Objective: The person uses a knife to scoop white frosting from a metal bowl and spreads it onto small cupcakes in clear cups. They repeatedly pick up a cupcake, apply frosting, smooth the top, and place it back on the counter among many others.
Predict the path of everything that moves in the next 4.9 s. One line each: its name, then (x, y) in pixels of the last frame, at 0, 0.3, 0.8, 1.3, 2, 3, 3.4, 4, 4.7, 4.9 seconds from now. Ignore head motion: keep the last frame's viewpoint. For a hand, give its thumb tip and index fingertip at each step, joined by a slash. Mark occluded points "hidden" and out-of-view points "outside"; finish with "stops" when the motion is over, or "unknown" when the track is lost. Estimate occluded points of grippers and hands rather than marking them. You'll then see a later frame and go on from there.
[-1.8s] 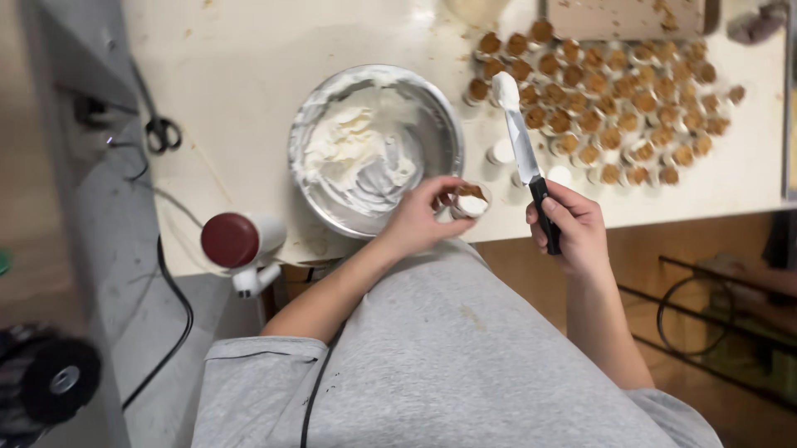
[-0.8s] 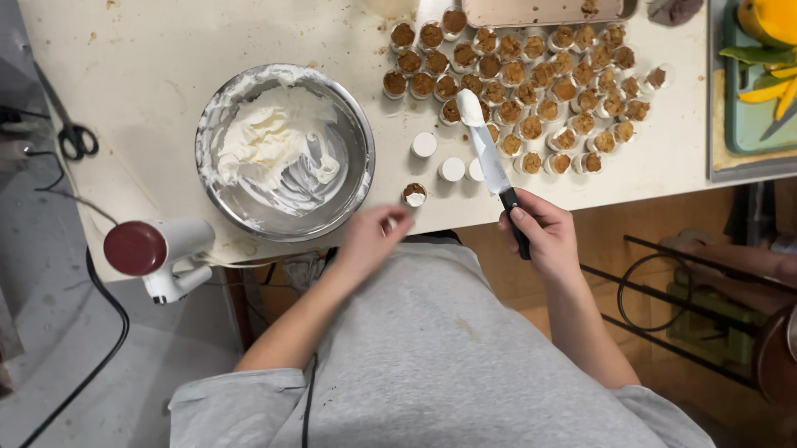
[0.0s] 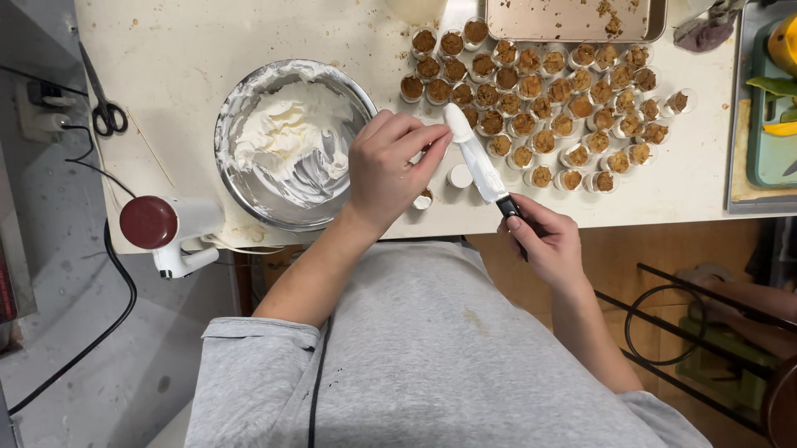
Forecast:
black-handled knife: (493, 189) (496, 190) (490, 175) (461, 161) (446, 172) (468, 191) (386, 174) (385, 172) (367, 161) (372, 159)
small cupcake in clear cup: (422, 199) (422, 199) (422, 199) (422, 199) (422, 199) (377, 186) (325, 157) (314, 147) (322, 151) (321, 153)
left hand: (445, 138)/(442, 132) (448, 140)/(444, 140) (351, 174)/(345, 173) (277, 251)/(281, 249) (312, 250)/(311, 251) (386, 208)/(374, 166) (344, 171)/(310, 133) (316, 150)/(288, 120) (316, 162)/(301, 122) (314, 163)/(301, 124)
right hand: (512, 221)/(507, 195) (515, 222)/(509, 197) (510, 207)/(502, 184) (484, 193)/(475, 172) (469, 200)/(457, 181) (490, 225)/(477, 201) (415, 212)/(404, 180) (427, 199)/(401, 179) (411, 182)/(380, 165) (415, 178)/(385, 162)

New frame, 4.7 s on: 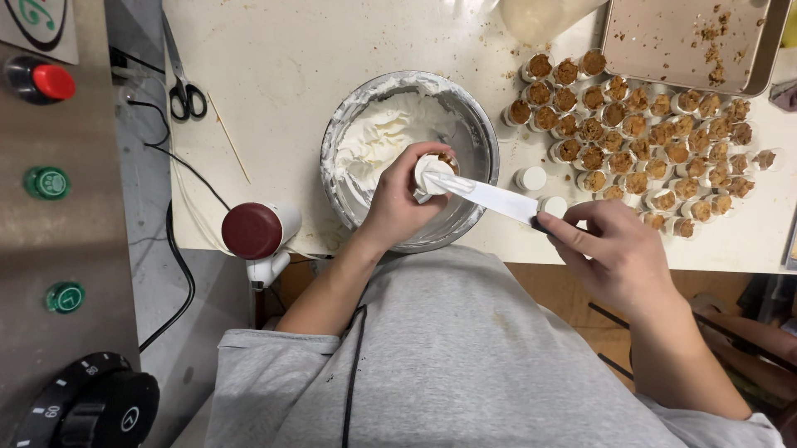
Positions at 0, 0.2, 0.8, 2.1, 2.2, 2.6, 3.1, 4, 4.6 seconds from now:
black-handled knife: (516, 207) (525, 207) (529, 209) (451, 183) (472, 186) (507, 211) (521, 215) (491, 199) (476, 215)
small cupcake in clear cup: (433, 173) (431, 175) (434, 177) (344, 171) (356, 169) (418, 170) (418, 167) (439, 174) (439, 172)
left hand: (450, 194)/(446, 152) (448, 195)/(446, 154) (451, 196)/(443, 157) (373, 176)/(344, 157) (384, 175)/(363, 152) (434, 192)/(427, 157) (435, 194)/(428, 156) (443, 195)/(446, 151) (449, 194)/(445, 152)
right hand: (559, 235)/(539, 217) (568, 234)/(549, 217) (566, 238)/(550, 219) (479, 203)/(465, 188) (500, 213)/(489, 191) (536, 239)/(528, 225) (558, 240)/(547, 230) (511, 242)/(514, 212) (504, 257)/(497, 228)

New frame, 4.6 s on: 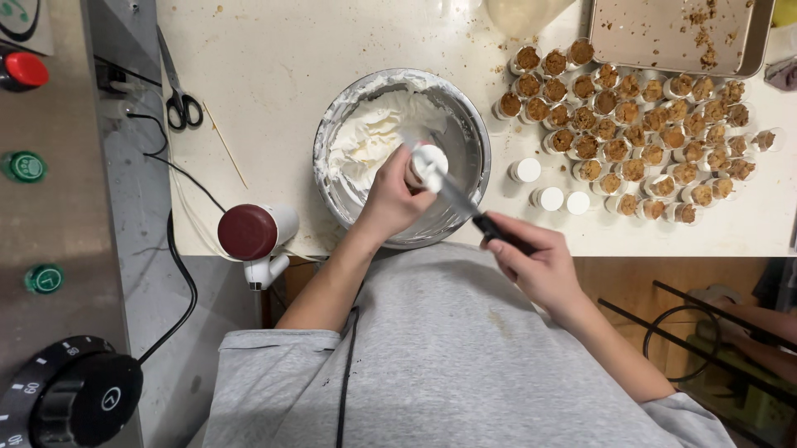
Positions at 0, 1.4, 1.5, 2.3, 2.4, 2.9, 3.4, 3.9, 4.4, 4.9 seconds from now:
black-handled knife: (463, 205) (475, 209) (473, 198) (461, 212) (457, 232) (457, 196) (476, 187) (455, 204) (455, 183) (434, 212)
small cupcake in clear cup: (427, 165) (424, 180) (425, 179) (421, 189) (419, 186) (427, 171) (428, 172) (372, 143) (406, 159) (417, 159)
left hand: (436, 186)/(430, 145) (439, 204)/(435, 171) (441, 205)/(435, 169) (424, 224)/(432, 190) (427, 220)/(429, 187) (441, 195)/(435, 161) (445, 188)/(435, 157) (402, 160)/(390, 134) (427, 169)/(398, 126) (428, 177)/(402, 127)
right hand: (492, 245)/(485, 217) (498, 243)/(493, 213) (494, 237)/(490, 209) (501, 238)/(488, 214) (503, 250)/(490, 228) (487, 238)/(480, 211) (494, 234)/(494, 204) (488, 246)/(479, 221) (476, 228)/(475, 197) (470, 254)/(461, 220)

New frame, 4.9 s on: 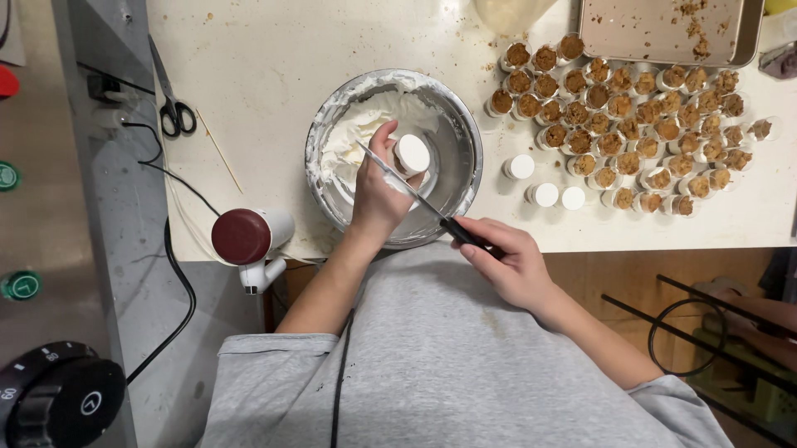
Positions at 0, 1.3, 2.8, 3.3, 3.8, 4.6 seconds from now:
black-handled knife: (430, 208) (508, 224) (548, 162) (548, 180) (537, 181) (652, 136)
small cupcake in clear cup: (411, 156) (412, 188) (516, 221) (537, 254) (586, 293) (578, 174)
left hand: (423, 174)/(395, 125) (434, 189)/(410, 159) (512, 248)/(523, 214) (511, 282)/(529, 265) (541, 320)/(559, 313) (565, 194)/(548, 149)
right hand: (467, 248)/(456, 215) (532, 255)/(521, 239) (521, 240)/(544, 197) (552, 263)/(553, 204) (583, 267)/(555, 198) (565, 190)/(608, 182)

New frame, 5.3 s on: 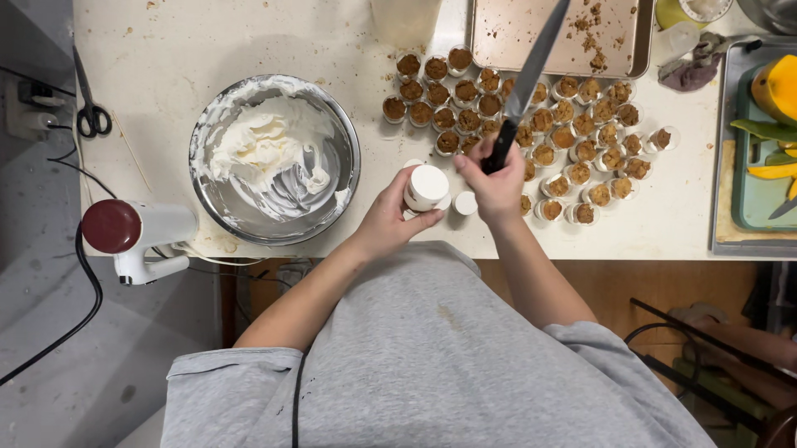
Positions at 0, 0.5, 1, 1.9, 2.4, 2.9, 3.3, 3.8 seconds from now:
black-handled knife: (518, 100) (563, 154) (564, 144) (558, 134) (464, 103) (438, 123) (349, 149) (337, 146)
small cupcake in clear cup: (426, 188) (401, 206) (429, 182) stops
small cupcake in clear cup: (394, 109) (394, 109) (394, 109) (398, 103) (408, 169) (309, 183) (273, 182) (250, 174)
left hand: (440, 216)/(430, 170) (407, 223)/(400, 190) (426, 201)/(406, 151) (416, 109)/(389, 94) (431, 181)/(410, 150) (360, 191)/(332, 161) (330, 196)/(310, 162) (315, 194)/(295, 158)
right hand: (456, 159)/(484, 154) (510, 195)/(531, 197) (514, 190)/(535, 190) (510, 182)/(529, 183) (429, 177)/(452, 171) (405, 193)/(418, 192) (348, 194)/(352, 201) (335, 194)/(334, 196)

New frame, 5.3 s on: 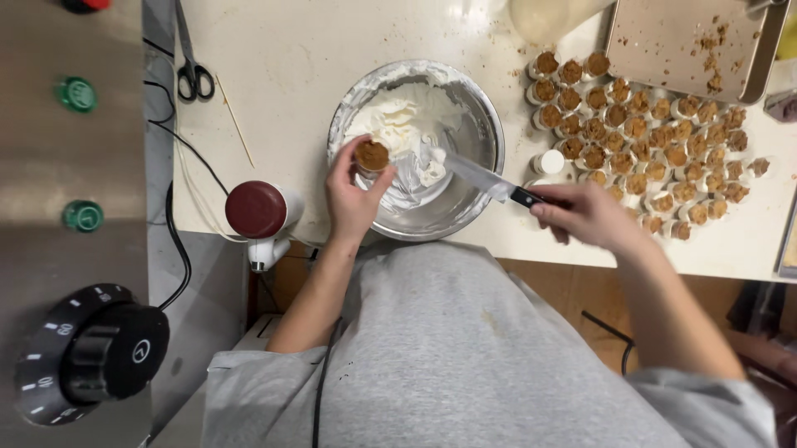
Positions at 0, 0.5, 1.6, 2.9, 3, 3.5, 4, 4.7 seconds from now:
black-handled knife: (496, 187) (502, 188) (448, 163) (503, 194) (503, 198) (465, 156) (431, 168) (476, 191)
small cupcake in clear cup: (371, 158) (411, 149) (343, 142) (422, 161) (422, 162) (364, 144) (339, 145) (422, 157)
left hand: (393, 168)/(370, 137) (430, 165)/(411, 127) (314, 141)/(334, 125) (395, 143)/(430, 147) (396, 142)/(430, 148) (333, 136)/(363, 129) (313, 151)/(325, 132) (395, 145)/(423, 150)
right hand: (531, 211)/(519, 196) (532, 221)/(522, 198) (483, 184)/(470, 174) (541, 226)/(533, 206) (542, 228)/(531, 210) (495, 181)/(487, 166) (455, 177)/(441, 171) (497, 230)/(498, 208)

